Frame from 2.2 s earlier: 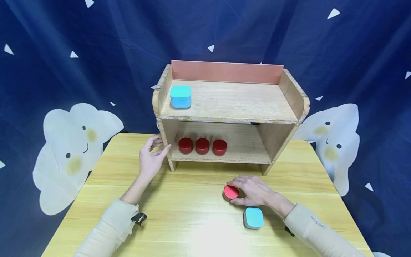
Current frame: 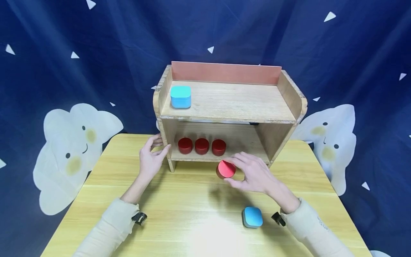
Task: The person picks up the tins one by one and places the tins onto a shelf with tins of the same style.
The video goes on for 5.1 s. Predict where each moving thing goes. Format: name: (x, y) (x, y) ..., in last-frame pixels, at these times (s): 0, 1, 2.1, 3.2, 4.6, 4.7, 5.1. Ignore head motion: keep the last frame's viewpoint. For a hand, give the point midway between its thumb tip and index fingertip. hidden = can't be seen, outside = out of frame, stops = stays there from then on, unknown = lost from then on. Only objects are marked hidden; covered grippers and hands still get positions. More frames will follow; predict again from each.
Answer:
round red tin: (225, 170) (233, 156) (234, 151) stops
right hand: (223, 171) (231, 157) (233, 152) (234, 149) (245, 181) (246, 185) (249, 197)

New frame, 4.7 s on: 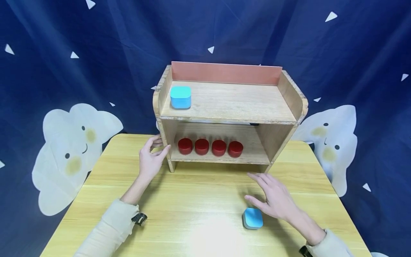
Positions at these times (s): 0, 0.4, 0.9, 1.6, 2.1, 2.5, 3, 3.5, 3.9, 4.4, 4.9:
square blue tin: (253, 218) (253, 218) (253, 218) (253, 218) (253, 218) (251, 216) (246, 212) (243, 200) (244, 188) (241, 175) (237, 165)
right hand: (246, 186) (249, 198) (250, 213) (250, 218) (250, 220) (249, 218) (244, 213) (242, 201) (243, 189) (240, 176) (235, 165)

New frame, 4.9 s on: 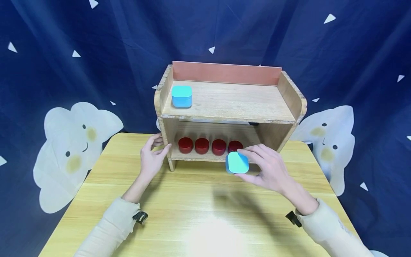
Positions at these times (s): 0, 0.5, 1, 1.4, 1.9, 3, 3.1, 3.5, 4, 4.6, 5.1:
square blue tin: (237, 163) (235, 154) (233, 144) (230, 137) (222, 123) (210, 108) (210, 107) (208, 104) (208, 103) (207, 101) (206, 99)
right hand: (235, 163) (233, 153) (231, 144) (228, 137) (219, 123) (209, 107) (208, 107) (207, 103) (206, 101) (205, 98) (205, 96)

